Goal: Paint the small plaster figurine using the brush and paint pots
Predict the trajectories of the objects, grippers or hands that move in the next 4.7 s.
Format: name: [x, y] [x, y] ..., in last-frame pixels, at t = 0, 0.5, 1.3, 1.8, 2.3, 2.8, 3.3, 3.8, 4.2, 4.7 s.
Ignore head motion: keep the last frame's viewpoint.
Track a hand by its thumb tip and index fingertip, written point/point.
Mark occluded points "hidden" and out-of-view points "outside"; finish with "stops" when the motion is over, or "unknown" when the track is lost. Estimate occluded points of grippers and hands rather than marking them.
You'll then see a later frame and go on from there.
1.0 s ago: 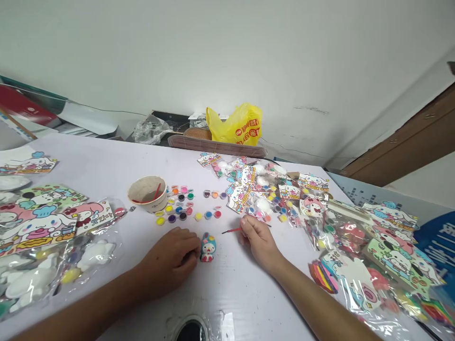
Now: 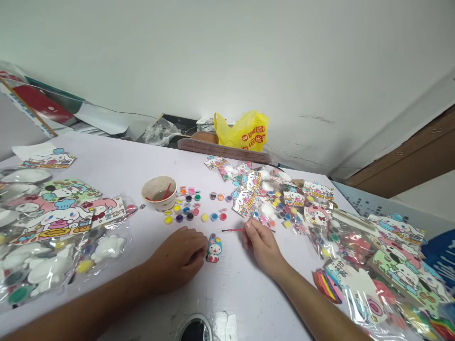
thin red paintbrush: [239, 230] [219, 209] [154, 191] [160, 187] [172, 182] [175, 171] [184, 177] [188, 183] [192, 185] [187, 197]
right hand: [246, 222]/[248, 242] [233, 205]/[236, 220] [160, 182]/[162, 186] [165, 181]/[166, 187] [182, 165]/[194, 175] [187, 162]/[194, 172] [197, 169]/[204, 177] [198, 178]/[205, 183] [203, 179]/[211, 185] [196, 198]/[202, 203]

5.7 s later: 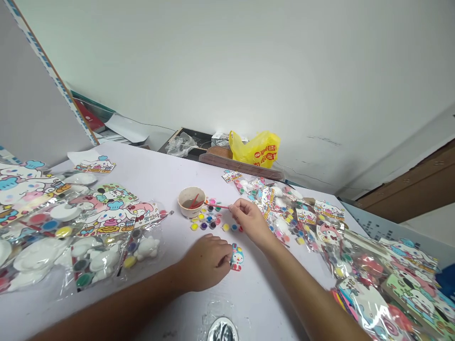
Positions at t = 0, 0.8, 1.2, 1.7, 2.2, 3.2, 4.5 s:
thin red paintbrush: [220, 207] [264, 224] [259, 231] [257, 233] [259, 224] [259, 221] [252, 212]
right hand: [228, 205]/[235, 215] [273, 220]/[272, 234] [273, 226]/[271, 242] [272, 226]/[266, 245] [271, 223]/[266, 235] [270, 222]/[269, 236] [254, 216]/[259, 220]

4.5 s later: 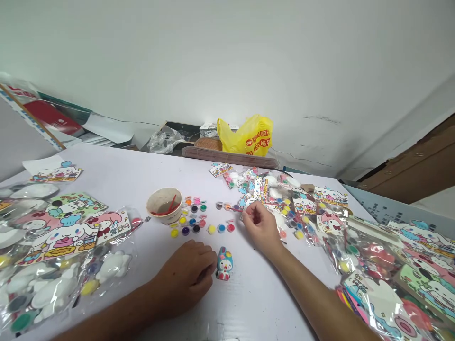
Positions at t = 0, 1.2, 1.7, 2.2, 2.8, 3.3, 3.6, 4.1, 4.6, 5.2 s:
thin red paintbrush: [240, 209] [239, 208] [236, 208] [237, 208] [235, 204] [248, 255] [249, 270] stops
small painted plaster figurine: [225, 264] [225, 264] [225, 264] [225, 264] [225, 264] [225, 264] [225, 264] [225, 268] [225, 272] [224, 274]
left hand: [203, 273]/[205, 278] [204, 272]/[205, 277] [204, 273]/[205, 279] [205, 271]/[206, 277] [205, 270]/[205, 276] [200, 269]/[210, 265] [206, 283]/[225, 245] [210, 283]/[223, 255] [206, 280]/[225, 257] [216, 287]/[222, 267]
right hand: [243, 214]/[249, 217] [242, 208]/[246, 213] [240, 210]/[244, 213] [238, 211]/[242, 215] [244, 205]/[248, 211] [262, 251]/[268, 268] [260, 262]/[266, 279] [260, 263]/[267, 282] stops

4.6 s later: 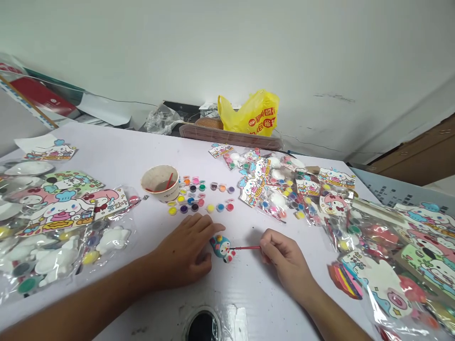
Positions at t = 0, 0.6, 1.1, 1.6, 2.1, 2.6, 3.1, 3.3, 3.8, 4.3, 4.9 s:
small painted plaster figurine: [223, 248] [222, 250] [215, 241] stops
left hand: [204, 255]/[223, 234] [214, 261]/[220, 244] [209, 248]/[215, 237] [209, 250]/[214, 239] stops

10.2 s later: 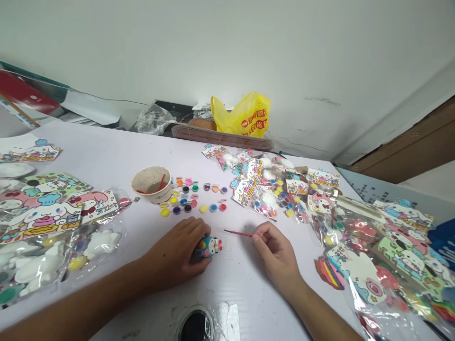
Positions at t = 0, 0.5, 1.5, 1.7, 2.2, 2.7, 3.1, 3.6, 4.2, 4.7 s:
thin red paintbrush: [240, 233] [225, 185] [226, 187] [225, 187] [235, 192] [237, 237] stops
right hand: [253, 235]/[256, 245] [235, 187]/[239, 189] [232, 184]/[236, 189] [230, 187]/[236, 189] [242, 191]/[248, 196] [245, 234]/[250, 238] [244, 235]/[249, 240] [245, 236]/[250, 241] stops

